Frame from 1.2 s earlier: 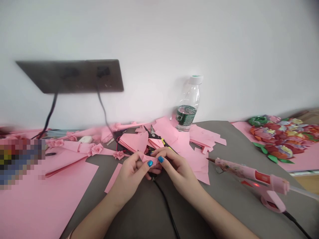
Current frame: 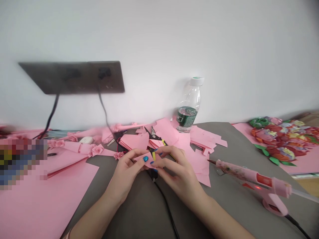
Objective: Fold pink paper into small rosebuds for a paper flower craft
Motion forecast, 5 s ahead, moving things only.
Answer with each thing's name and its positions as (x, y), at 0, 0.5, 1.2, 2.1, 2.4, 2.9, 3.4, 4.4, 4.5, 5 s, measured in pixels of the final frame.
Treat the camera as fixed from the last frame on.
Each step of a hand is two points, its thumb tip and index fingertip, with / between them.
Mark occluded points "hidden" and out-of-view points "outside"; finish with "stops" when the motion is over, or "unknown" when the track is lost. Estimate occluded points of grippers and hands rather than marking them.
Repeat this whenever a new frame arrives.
small folded pink paper: (146, 159) (151, 163) (150, 163) (152, 159) (154, 157) (153, 158) (152, 158) (155, 168) stops
left hand: (149, 154)/(150, 153) (157, 164)/(157, 159) (157, 164)/(154, 158) (153, 161)/(150, 154) (151, 160)/(149, 154) (154, 162)/(151, 156) (154, 160)/(153, 164) (156, 163)/(159, 166) stops
right hand: (157, 163)/(152, 167) (159, 160)/(161, 166) (157, 159)/(158, 164) (157, 159)/(160, 164) (158, 160)/(160, 165) (155, 162)/(160, 166) (157, 163)/(157, 162) (163, 164)/(160, 170) (163, 165)/(158, 172) (163, 165)/(162, 175)

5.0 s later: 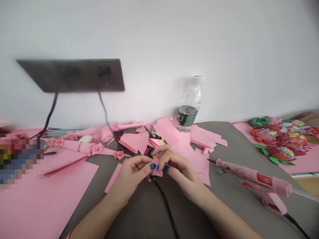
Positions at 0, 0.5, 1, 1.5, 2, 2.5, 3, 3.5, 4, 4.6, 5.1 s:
small folded pink paper: (156, 169) (151, 159) (151, 165) (150, 166) (153, 167) (152, 163) (154, 168) (151, 161) (154, 160) (154, 160) (154, 157)
left hand: (158, 162)/(159, 166) (148, 157)/(151, 159) (152, 159)/(152, 164) (152, 159)/(150, 166) (155, 160)/(152, 167) (157, 162)/(154, 161) (158, 168)/(157, 174) (155, 161)/(151, 170) (154, 162)/(158, 164) (153, 161)/(159, 160) (151, 159)/(158, 159)
right hand: (163, 164)/(162, 174) (154, 161)/(156, 165) (155, 162)/(158, 167) (153, 162)/(156, 167) (156, 159)/(159, 167) (156, 158)/(159, 166) (157, 158)/(160, 168) (155, 160)/(159, 168) (159, 159)/(163, 163) (158, 160)/(156, 161) (161, 160)/(155, 155)

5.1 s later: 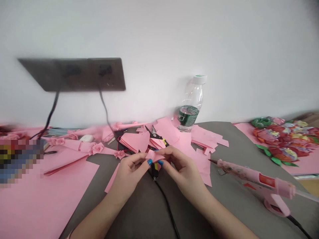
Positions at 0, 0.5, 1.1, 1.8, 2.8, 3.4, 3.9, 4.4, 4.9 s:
small folded pink paper: (155, 157) (155, 160) (150, 157) (146, 155) (153, 163) (152, 165) (155, 169) (158, 179) (153, 165)
left hand: (152, 159)/(158, 159) (156, 163)/(161, 163) (153, 157)/(157, 154) (148, 154)/(152, 155) (157, 161)/(157, 168) (158, 160)/(152, 171) (157, 163)/(152, 173) (158, 172)/(150, 181) (150, 159)/(152, 168)
right hand: (162, 160)/(156, 155) (165, 160)/(159, 162) (159, 161)/(153, 160) (162, 165)/(146, 162) (162, 155)/(161, 169) (159, 161)/(160, 172) (161, 161)/(162, 171) (156, 165)/(159, 174) (157, 172)/(160, 173)

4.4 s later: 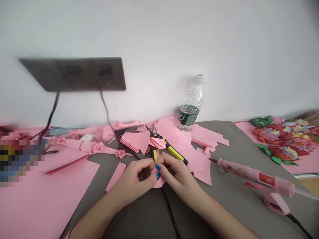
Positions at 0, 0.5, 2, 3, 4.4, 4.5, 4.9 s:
small folded pink paper: (158, 178) (153, 164) (151, 164) (155, 157) (156, 161) (156, 160) (155, 158)
left hand: (158, 171)/(150, 180) (150, 158)/(152, 167) (151, 156)/(147, 168) (152, 159)/(158, 160) (159, 164)/(160, 162) (157, 163)/(157, 159) (154, 158)/(153, 157)
right hand: (157, 164)/(160, 173) (157, 172)/(161, 172) (152, 173)/(155, 175) (156, 161)/(157, 167) (159, 156)/(160, 158) (160, 154)/(162, 160) (158, 157)/(161, 162)

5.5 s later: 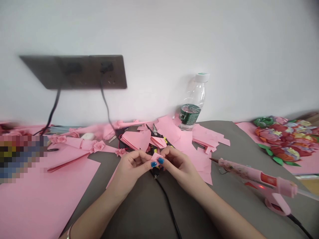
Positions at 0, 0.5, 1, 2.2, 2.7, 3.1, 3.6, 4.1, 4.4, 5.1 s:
right hand: (158, 156)/(163, 163) (158, 157)/(164, 165) (159, 156)/(164, 164) (158, 156)/(158, 165) (156, 161)/(153, 159) (157, 161)/(156, 163) (165, 157)/(160, 164) (162, 161)/(159, 166) (162, 159)/(160, 165) (163, 157)/(161, 160)

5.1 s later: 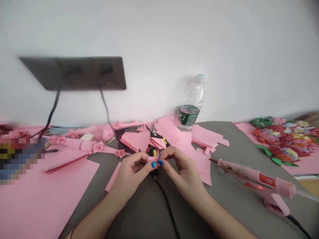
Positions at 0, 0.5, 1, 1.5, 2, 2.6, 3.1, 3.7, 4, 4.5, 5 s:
left hand: (158, 161)/(152, 169) (154, 158)/(151, 165) (153, 157)/(152, 165) (153, 157)/(152, 157) (154, 166)/(154, 161) (151, 163)/(155, 165) (149, 158)/(149, 159) (151, 158)/(146, 160) (155, 160)/(150, 158) (154, 159)/(148, 160) (157, 161)/(154, 164)
right hand: (162, 158)/(161, 161) (160, 157)/(159, 158) (156, 160)/(157, 165) (155, 160)/(155, 166) (159, 154)/(163, 164) (159, 155)/(160, 165) (157, 158)/(158, 166) (155, 160)/(159, 167) (157, 157)/(160, 165) (157, 157)/(160, 164) (155, 159)/(157, 166)

